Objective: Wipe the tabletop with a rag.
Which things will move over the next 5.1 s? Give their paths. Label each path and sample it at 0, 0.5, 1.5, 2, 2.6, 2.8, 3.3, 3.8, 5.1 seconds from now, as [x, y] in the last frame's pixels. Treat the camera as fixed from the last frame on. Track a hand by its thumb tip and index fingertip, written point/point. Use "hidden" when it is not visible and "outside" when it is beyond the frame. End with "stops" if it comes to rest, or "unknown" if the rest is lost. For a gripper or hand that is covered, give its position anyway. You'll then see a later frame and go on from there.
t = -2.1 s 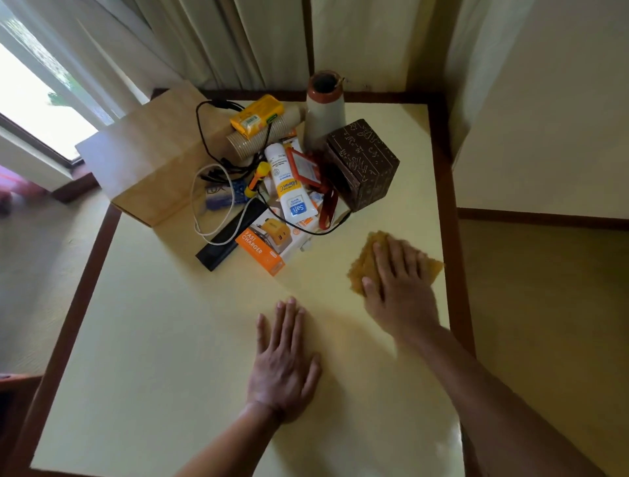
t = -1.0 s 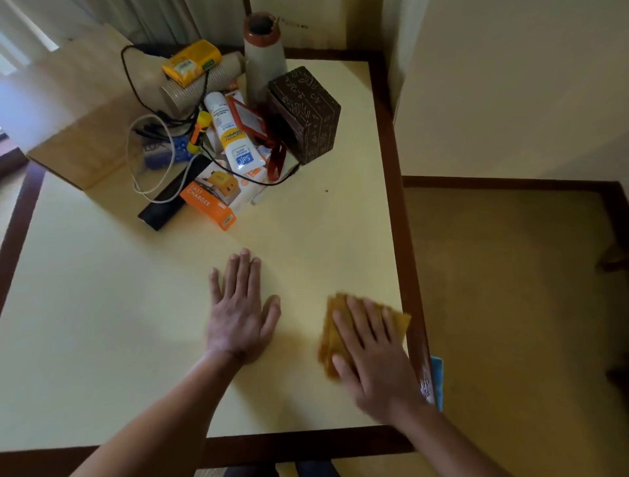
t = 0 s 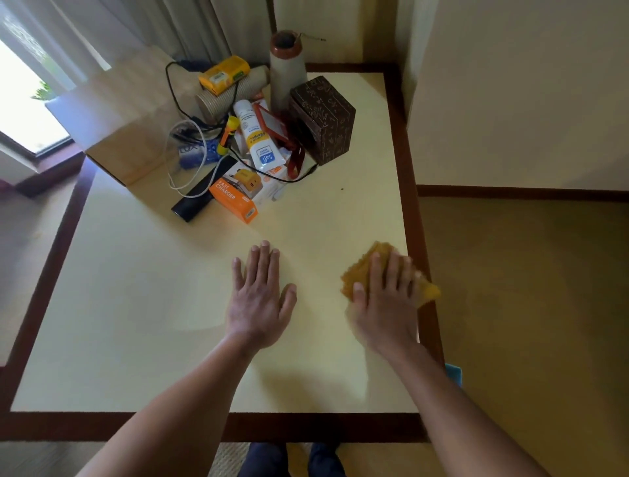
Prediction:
yellow rag: [386, 278] [378, 185] [324, 233] [324, 235] [193, 269] [215, 246] [205, 252] [159, 276] [64, 360]
left hand: [291, 284]/[272, 250] [293, 289]/[274, 251] [293, 285]/[273, 249] [288, 284]/[276, 248] [90, 300]/[94, 266] [90, 299]/[94, 265] [90, 301]/[93, 266] [91, 299]/[79, 261] [10, 308]/[37, 295]
right hand: [361, 284]/[381, 254] [359, 188]/[377, 166] [306, 251]/[316, 217] [304, 249]/[317, 217] [165, 280]/[194, 249] [187, 251]/[219, 227] [175, 256]/[210, 231] [128, 288]/[157, 253] [42, 387]/[48, 344]

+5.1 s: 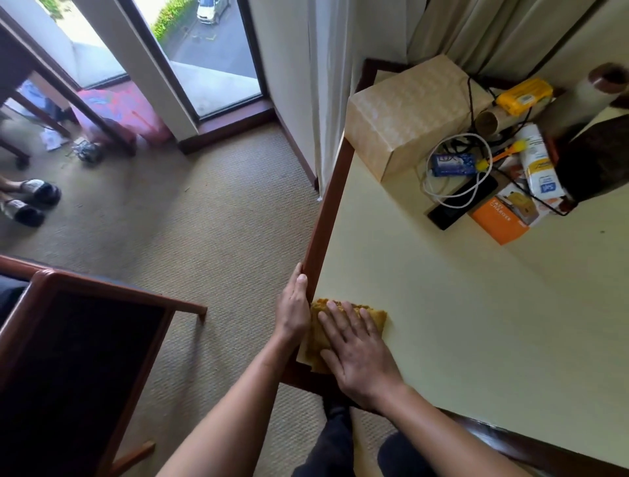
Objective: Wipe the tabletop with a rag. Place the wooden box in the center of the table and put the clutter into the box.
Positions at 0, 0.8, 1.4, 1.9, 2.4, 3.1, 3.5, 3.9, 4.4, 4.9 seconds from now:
wooden box: [413, 114] [413, 114] [407, 117] [439, 48] [541, 190] [514, 336] [502, 343] [496, 345] stops
orange and white charger box: [511, 210] [511, 210] [511, 210] [511, 210] [511, 210] [511, 210] [511, 210] [511, 210] [525, 207] [516, 212]
left hand: [303, 274]/[302, 264] [385, 144]/[380, 154] [373, 103]/[359, 123] [391, 5]/[368, 20] [431, 81]/[451, 145] [480, 360]/[478, 305] [506, 346]/[474, 310] [579, 275]/[558, 248] [553, 229]/[526, 191] [535, 230]/[512, 182]
right hand: [325, 351]/[325, 313] [448, 161]/[443, 156] [455, 76]/[460, 73] outside outside outside outside outside [581, 114]/[574, 114] [492, 123]/[525, 98]

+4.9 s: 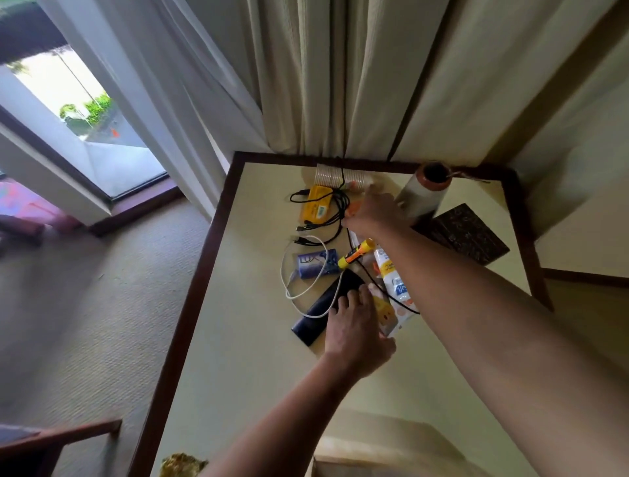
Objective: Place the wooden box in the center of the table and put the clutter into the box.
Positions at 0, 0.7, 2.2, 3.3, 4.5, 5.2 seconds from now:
orange and white charger box: [380, 313] [361, 327] outside outside hidden outside
orange and white charger box: [358, 212] [421, 214] outside outside hidden outside
left hand: [393, 340]/[366, 284] [377, 351]/[341, 304] outside/[351, 470] outside/[363, 473] [305, 269]/[312, 261] [309, 260]/[311, 244]
right hand: [345, 219]/[373, 189] [402, 239]/[465, 177] outside outside [401, 284]/[409, 273] [396, 312]/[413, 278]

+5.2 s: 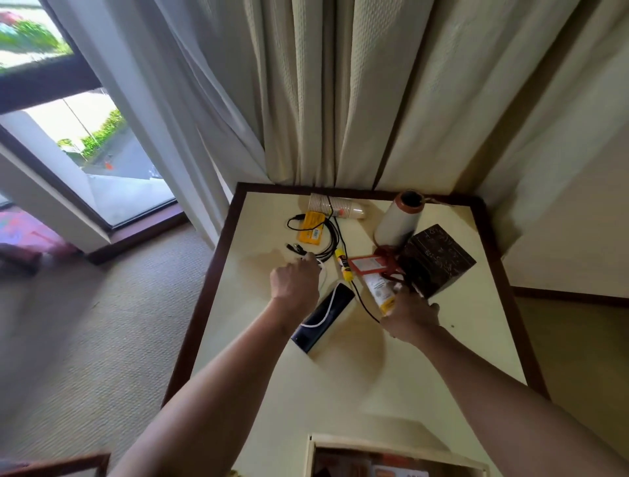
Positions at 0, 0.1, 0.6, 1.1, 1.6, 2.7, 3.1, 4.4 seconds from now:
white tube with yellow band: [381, 293] [378, 296] [407, 271] [440, 376] outside outside stops
blue Lux soap bar: [313, 270] [314, 269] [350, 385] [344, 391] [363, 405] outside stops
left hand: [306, 274]/[307, 260] [307, 276]/[308, 255] [349, 386]/[340, 381] [344, 389]/[336, 390] [363, 408]/[357, 395] outside outside/[374, 451] [335, 278]/[341, 286]
right hand: [384, 321]/[397, 290] [383, 319]/[395, 290] [402, 289]/[410, 285] [435, 383]/[439, 386] outside [486, 456]/[457, 454] [449, 454]/[441, 456] [369, 271]/[367, 280]

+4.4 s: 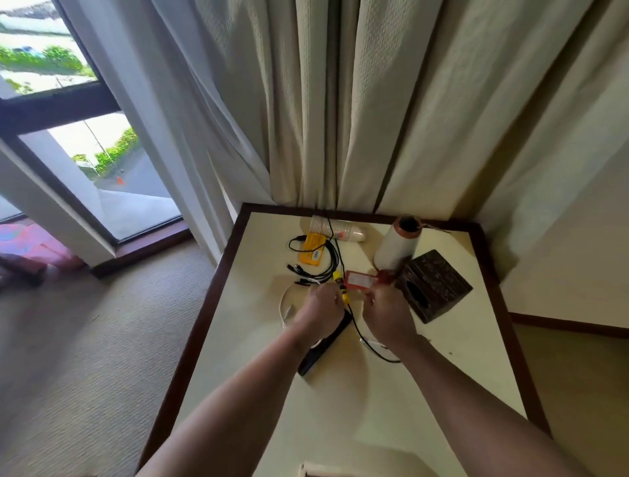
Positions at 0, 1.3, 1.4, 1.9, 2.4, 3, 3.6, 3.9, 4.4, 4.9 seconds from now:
yellow glue stick: [341, 286] [419, 406] outside outside outside outside stops
red badge holder with lanyard: [362, 280] [460, 387] [451, 413] [452, 427] [468, 410] [390, 379] [416, 384] [354, 367] [386, 350] [396, 415]
left hand: [333, 298]/[340, 305] [414, 398]/[425, 392] [435, 471]/[443, 461] outside outside [383, 421]/[383, 414] outside [330, 404]/[337, 410] [375, 473]/[373, 434] outside/[395, 468]
right hand: [366, 292]/[365, 301] [482, 418]/[470, 400] [477, 448]/[463, 430] outside/[475, 454] [518, 462]/[504, 456] [529, 457]/[480, 436] [424, 454]/outside outside [458, 468]/[433, 469] outside

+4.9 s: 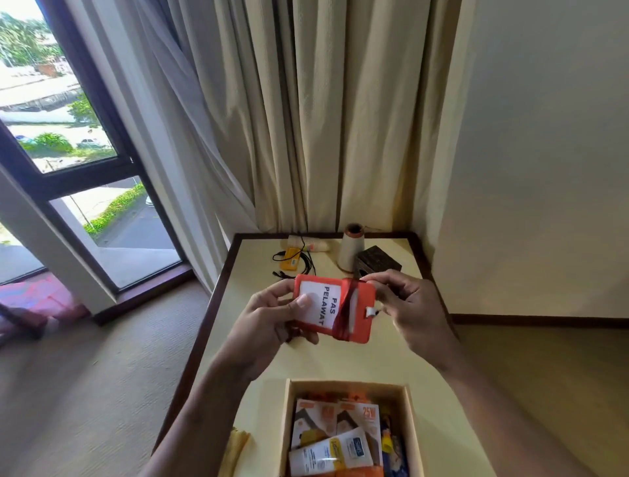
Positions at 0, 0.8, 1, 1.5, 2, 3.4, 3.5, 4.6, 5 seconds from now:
red badge holder with lanyard: [333, 308] [348, 340] [362, 379] [368, 438] [347, 447] hidden hidden [339, 456] [339, 456]
black remote control: [299, 317] [299, 317] [299, 317] [299, 317] [299, 317] [297, 320] [296, 321] [343, 335] [341, 403]
yellow soap packet: [290, 259] [290, 259] [290, 259] [290, 259] [290, 259] [289, 254] [290, 255] [285, 314] [308, 355]
left hand: [309, 300]/[318, 293] [332, 365]/[337, 346] [341, 400]/[343, 367] [327, 461]/[344, 444] [325, 439]/[338, 429] [296, 272]/[296, 267] [295, 270]/[291, 262] [284, 312]/[287, 318] [311, 360]/[307, 356]
right hand: [369, 284]/[359, 284] [369, 322]/[359, 322] [379, 362]/[376, 348] [378, 405]/[364, 396] [383, 448]/[374, 429] [315, 312]/[303, 303] [316, 315]/[299, 304] [355, 332]/[352, 343] [356, 402]/[351, 393]

